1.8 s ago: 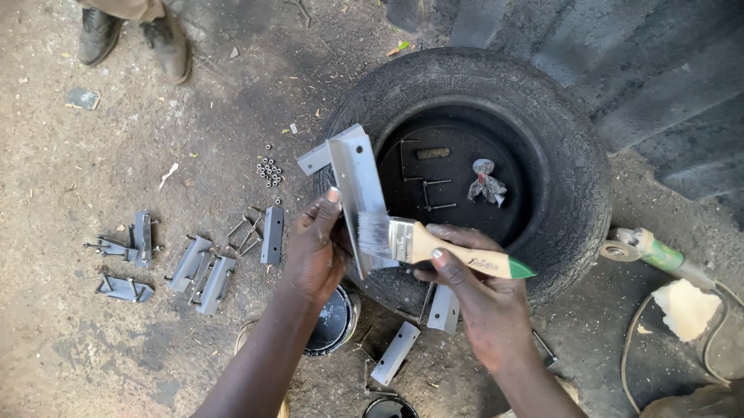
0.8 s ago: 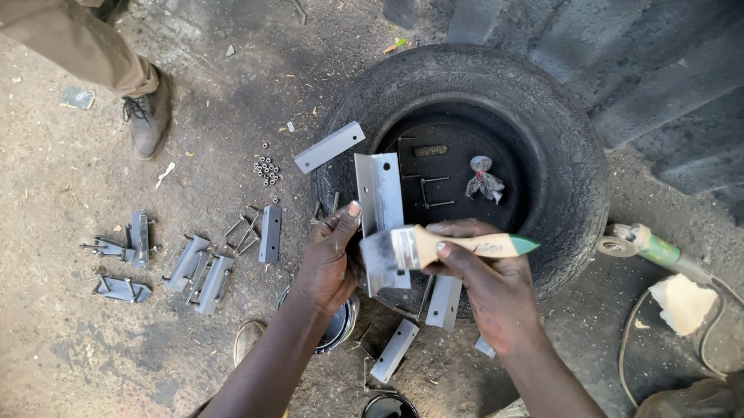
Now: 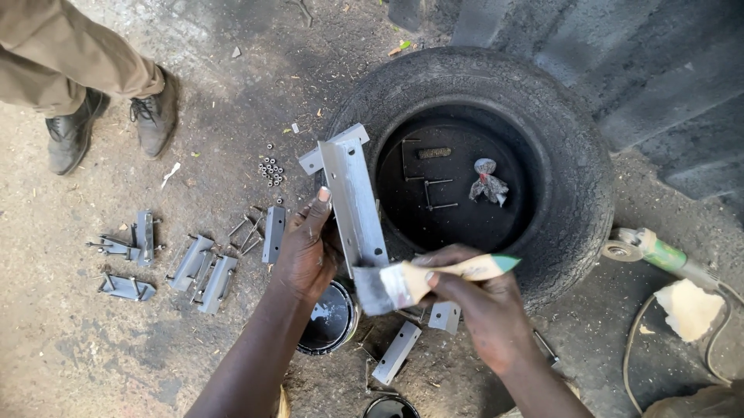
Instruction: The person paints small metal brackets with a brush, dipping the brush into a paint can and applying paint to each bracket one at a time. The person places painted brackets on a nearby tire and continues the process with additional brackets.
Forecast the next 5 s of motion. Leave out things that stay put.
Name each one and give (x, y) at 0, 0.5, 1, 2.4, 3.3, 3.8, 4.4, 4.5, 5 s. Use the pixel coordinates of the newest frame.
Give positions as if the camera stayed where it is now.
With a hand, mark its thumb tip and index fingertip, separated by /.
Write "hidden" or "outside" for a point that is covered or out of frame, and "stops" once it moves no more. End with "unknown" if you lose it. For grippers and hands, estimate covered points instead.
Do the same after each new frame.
wooden paintbrush with green tip: (432, 280) (440, 268) (436, 280) (417, 280) (490, 234) (396, 257) (391, 290) (363, 310) (328, 296)
gray metal angle bracket: (353, 207) (346, 199) (338, 193) (339, 194) (333, 196) (280, 224) (242, 181) (240, 183) (193, 177)
left hand: (329, 194)/(345, 191) (319, 189)/(340, 191) (311, 183)/(324, 184) (313, 182)/(325, 182) (306, 192)/(324, 177) (238, 228)/(274, 211) (210, 178)/(237, 167) (206, 178)/(230, 170) (156, 174)/(192, 168)
right hand: (432, 282)/(429, 269) (442, 273)/(440, 257) (430, 283)/(424, 263) (413, 293)/(405, 267) (491, 235)/(486, 220) (393, 258)/(387, 250) (386, 297)/(397, 282) (358, 316)/(364, 300) (319, 301)/(321, 301)

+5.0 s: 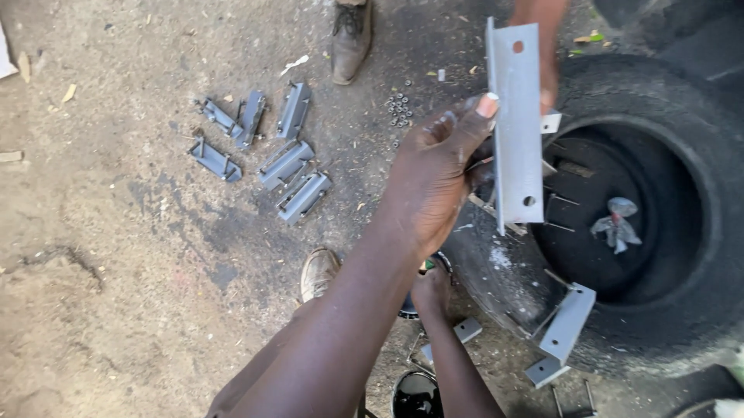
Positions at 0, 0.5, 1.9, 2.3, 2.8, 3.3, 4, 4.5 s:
wooden paintbrush with green tip: (425, 267) (440, 291) outside (741, 394) outside outside outside outside
gray metal angle bracket: (516, 125) (534, 138) (643, 205) (651, 197) (662, 219) (640, 218) (662, 312) (641, 266)
left hand: (489, 105)/(502, 110) (510, 118)/(525, 102) (631, 195)/(623, 183) (630, 184)/(626, 175) (647, 212)/(647, 193) (628, 206)/(627, 193) (661, 292)/(659, 280) (634, 249)/(626, 236)
right hand: (416, 269)/(415, 268) (439, 290)/(435, 315) outside (739, 401)/(720, 369) outside outside outside outside

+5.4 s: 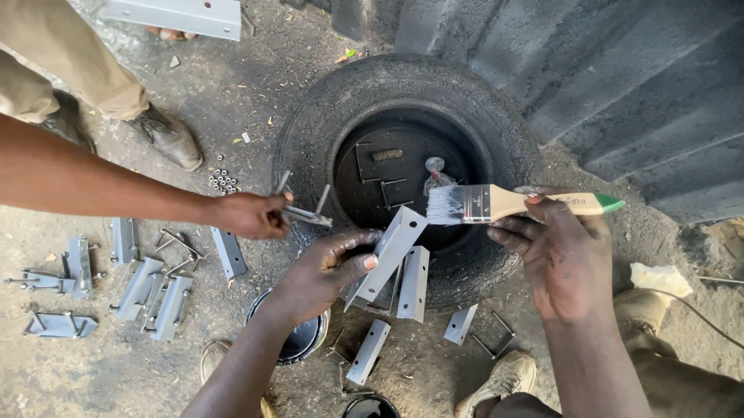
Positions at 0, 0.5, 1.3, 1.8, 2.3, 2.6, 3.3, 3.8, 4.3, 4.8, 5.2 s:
wooden paintbrush with green tip: (517, 204) (486, 210) (511, 222) (553, 224) (543, 220) (540, 220) (577, 214) (706, 249) (731, 248) (721, 245) (712, 243)
gray metal angle bracket: (387, 255) (379, 259) (254, 211) (303, 185) (303, 189) (300, 194) (307, 200) stops
gray angle bracket with rust patches: (413, 283) (413, 283) (413, 283) (413, 283) (413, 283) (413, 283) (413, 283) (408, 268) (407, 268) (413, 269) (419, 271)
left hand: (373, 259)/(377, 235) (374, 260)/(374, 236) (243, 199)/(250, 216) (306, 192)/(292, 186) (308, 202)/(297, 183) (310, 198)/(299, 182) (412, 258)/(394, 249) (425, 292)/(395, 274) (411, 291)/(394, 273) (408, 289)/(395, 272) (415, 279)/(400, 258)
right hand: (541, 201)/(535, 202) (492, 212)/(489, 202) (515, 222)/(511, 219) (557, 222)/(558, 216) (544, 219)/(546, 217) (542, 218)/(544, 212) (579, 211)/(578, 203) (708, 246)/(708, 237) (734, 243)/(730, 234) (723, 243)/(722, 232) (714, 239)/(709, 229)

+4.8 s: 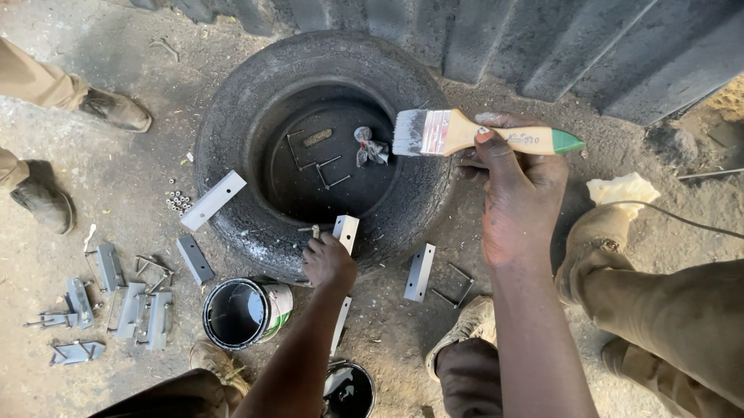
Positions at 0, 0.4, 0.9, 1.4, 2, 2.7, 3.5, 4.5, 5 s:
wooden paintbrush with green tip: (482, 136) (477, 136) (443, 132) (305, 175) (246, 297) (238, 299) (266, 286) (300, 177) (229, 243)
gray angle bracket with rust patches: (343, 238) (348, 239) (323, 249) (123, 284) outside outside outside (269, 241) (180, 210)
left hand: (342, 257)/(326, 244) (344, 247)/(328, 230) (332, 256)/(335, 242) (99, 302)/(146, 253) outside outside outside (247, 245)/(285, 219) (169, 225)/(188, 193)
right hand: (480, 134)/(482, 122) (474, 132)/(473, 123) (438, 130)/(439, 121) (305, 174)/(303, 164) (244, 298)/(250, 308) (224, 313)/(239, 326) (265, 277)/(278, 277) (290, 186)/(290, 170) (214, 245)/(215, 239)

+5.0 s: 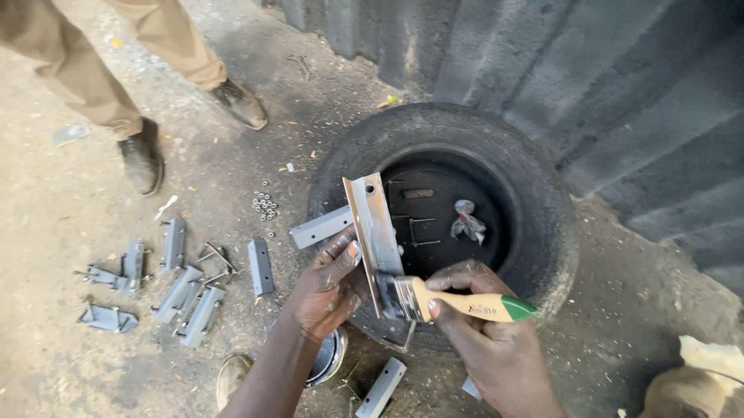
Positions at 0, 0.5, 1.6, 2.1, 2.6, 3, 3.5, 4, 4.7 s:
wooden paintbrush with green tip: (451, 303) (476, 247) (501, 251) (379, 342) (407, 330) (352, 287) (459, 307) (452, 306) (451, 237)
gray angle bracket with rust patches: (374, 242) (401, 276) (404, 293) (342, 239) (309, 229) (315, 238) (318, 234) (325, 239) (307, 247)
left hand: (356, 251)/(370, 222) (383, 280)/(402, 251) (394, 294)/(408, 275) (331, 240)/(339, 228) (293, 233)/(300, 222) (302, 227)/(312, 222) (306, 232)/(311, 226) (315, 237)/(316, 234) (298, 246)/(304, 232)
right hand: (435, 299)/(433, 292) (465, 249)/(474, 233) (481, 251)/(479, 233) (384, 358)/(349, 319) (400, 338)/(391, 329) (364, 233)/(354, 226) (451, 298)/(450, 268) (450, 292)/(459, 258) (447, 231)/(450, 227)

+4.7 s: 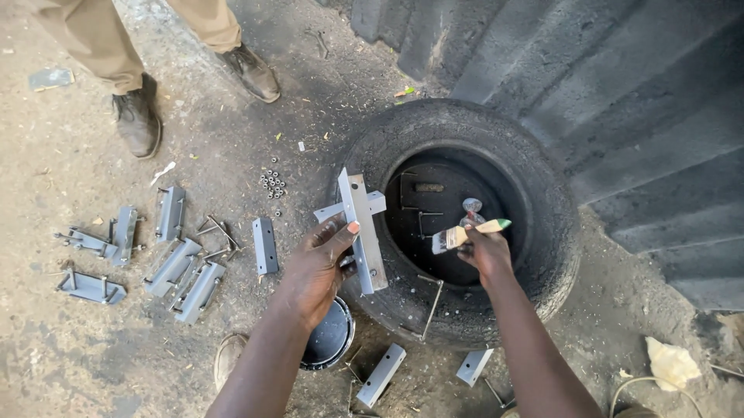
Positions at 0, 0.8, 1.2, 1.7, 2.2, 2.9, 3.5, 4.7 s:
wooden paintbrush with green tip: (468, 233) (522, 241) (548, 237) (479, 266) (499, 264) (497, 263) (493, 270) (554, 234)
gray angle bracket with rust patches: (363, 232) (418, 253) (446, 277) (409, 227) (411, 233) (435, 267) (417, 251) (442, 291)
left hand: (358, 230)/(357, 217) (405, 257)/(410, 235) (435, 276)/(440, 254) (398, 232)/(407, 213) (398, 236)/(406, 221) (424, 266)/(431, 247) (401, 252)/(408, 236) (425, 285)/(438, 270)
right hand: (467, 227)/(467, 223) (528, 245)/(514, 222) (546, 232)/(543, 224) (473, 267)/(468, 254) (492, 266)/(487, 251) (496, 268)/(488, 255) (491, 275)/(481, 256) (555, 241)/(557, 228)

